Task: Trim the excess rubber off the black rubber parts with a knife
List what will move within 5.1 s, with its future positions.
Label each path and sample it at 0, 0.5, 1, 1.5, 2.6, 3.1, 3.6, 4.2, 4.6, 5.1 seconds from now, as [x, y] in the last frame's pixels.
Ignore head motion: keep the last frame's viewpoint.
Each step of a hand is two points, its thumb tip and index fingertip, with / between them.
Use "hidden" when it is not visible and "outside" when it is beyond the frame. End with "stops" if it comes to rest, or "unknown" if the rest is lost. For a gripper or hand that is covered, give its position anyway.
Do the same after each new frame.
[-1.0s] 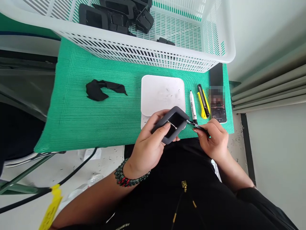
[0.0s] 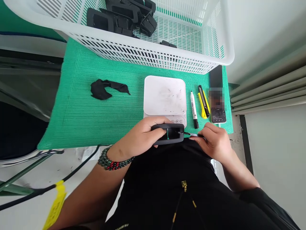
black rectangular rubber part: [168, 134] [168, 135] [167, 135] [167, 137] [168, 137] [168, 138] [168, 140] stops
black caliper: [194, 135] [192, 136] [192, 137] [193, 139] [193, 138] [193, 140] stops
left hand: [169, 129]/[176, 129] [167, 130]/[175, 129] [167, 130]/[175, 128] [167, 131]/[175, 130] [169, 135]/[174, 128] [170, 136]/[175, 129] [168, 138]/[176, 131] [168, 138]/[174, 130] [159, 134]/[176, 129] [168, 134]/[179, 131]
right hand: [192, 136]/[201, 142] [195, 135]/[196, 142] [197, 135]/[195, 142] [196, 138]/[194, 141] [196, 136]/[196, 139] [198, 137]/[195, 141] [199, 138]/[194, 141] [195, 138]/[193, 140] [197, 139]/[193, 139] [198, 138]/[192, 139]

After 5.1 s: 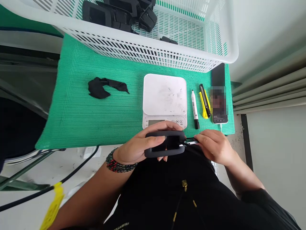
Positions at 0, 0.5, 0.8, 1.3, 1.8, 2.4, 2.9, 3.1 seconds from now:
black rectangular rubber part: [165, 143] [164, 144] [162, 144] [137, 130] [121, 110] [125, 111] stops
black caliper: [194, 142] [195, 144] [195, 143] [233, 127] [275, 127] stops
left hand: [167, 137]/[179, 132] [165, 145]/[177, 132] [163, 143]/[175, 130] [138, 131]/[150, 115] [124, 114]/[118, 96] [126, 112]/[122, 96] stops
right hand: [199, 140]/[193, 141] [195, 144]/[198, 145] [198, 143]/[198, 142] [225, 133]/[228, 133] [291, 126]/[271, 129] [289, 128]/[272, 131] [287, 129]/[271, 131] [288, 129]/[269, 130]

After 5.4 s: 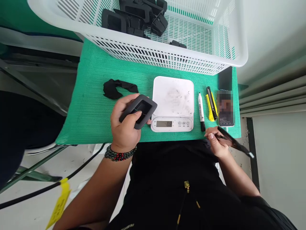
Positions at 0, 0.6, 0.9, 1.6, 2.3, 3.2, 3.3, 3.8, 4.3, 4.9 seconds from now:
black caliper: [232, 141] [207, 142] [207, 142] [213, 142] [220, 140] [218, 138] [216, 135] [209, 137] [207, 140] [207, 133]

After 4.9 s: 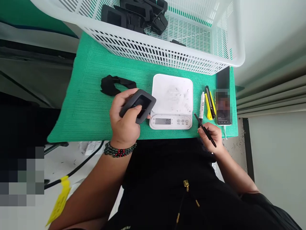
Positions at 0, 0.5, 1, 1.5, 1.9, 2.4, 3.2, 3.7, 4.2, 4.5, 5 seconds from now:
black rectangular rubber part: [139, 105] [139, 107] [140, 107] [143, 104] [142, 104] [143, 104] [142, 105] [144, 104] stops
black caliper: [206, 131] [216, 133] [194, 134] [191, 133] [196, 127] [207, 121] [215, 118] [215, 117] [217, 119] [218, 119] [215, 118]
left hand: [142, 107]/[137, 91] [142, 107]/[137, 92] [144, 107]/[139, 93] [145, 104]/[140, 91] [144, 104]/[140, 90] [144, 105]/[142, 91] [145, 106]/[142, 92] [146, 106]/[142, 92] [146, 106]/[143, 92] stops
right hand: [198, 131]/[201, 136] [199, 128]/[201, 135] [194, 132]/[198, 135] [197, 135]/[199, 135] [196, 133]/[199, 134] [199, 131]/[204, 133] [203, 130]/[205, 132] [203, 130]/[205, 131] [205, 130]/[207, 130] [205, 130]/[208, 130] [202, 129]/[206, 131]

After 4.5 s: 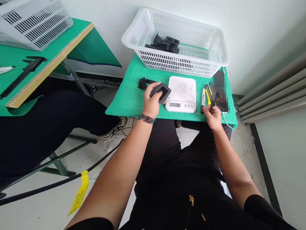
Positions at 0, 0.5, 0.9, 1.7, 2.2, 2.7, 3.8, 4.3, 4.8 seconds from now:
black rectangular rubber part: [161, 93] [161, 93] [159, 94] [156, 91] [156, 89] [156, 95] [157, 95] [155, 95] [170, 100]
black caliper: [212, 99] [209, 98] [198, 101] [182, 88] [174, 93] [208, 55] [196, 91] stops
left hand: [162, 92]/[160, 84] [162, 93]/[161, 85] [162, 93]/[159, 85] [158, 91]/[154, 83] [158, 91]/[155, 85] [157, 94]/[154, 88] [158, 94]/[156, 87] [156, 94]/[153, 90] unknown
right hand: [202, 106]/[207, 112] [200, 106]/[205, 112] [196, 110]/[201, 112] [193, 100]/[191, 95] [189, 103]/[186, 99] [210, 82]/[212, 77] [196, 103]/[194, 97] [192, 107]/[191, 100] [191, 109]/[193, 96]

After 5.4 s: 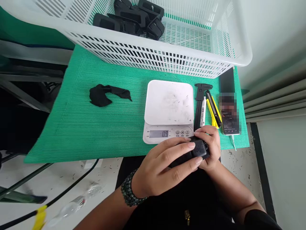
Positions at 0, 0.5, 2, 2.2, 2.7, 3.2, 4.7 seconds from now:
black rectangular rubber part: [190, 150] [190, 150] [186, 153] [185, 153] [184, 153] [184, 152] [185, 150]
right hand: [198, 154]/[193, 134] [195, 151]/[191, 135] [192, 150]/[187, 139] [191, 151]/[188, 140] [191, 148]/[188, 141] [192, 148]/[189, 141] [193, 146]/[188, 139]

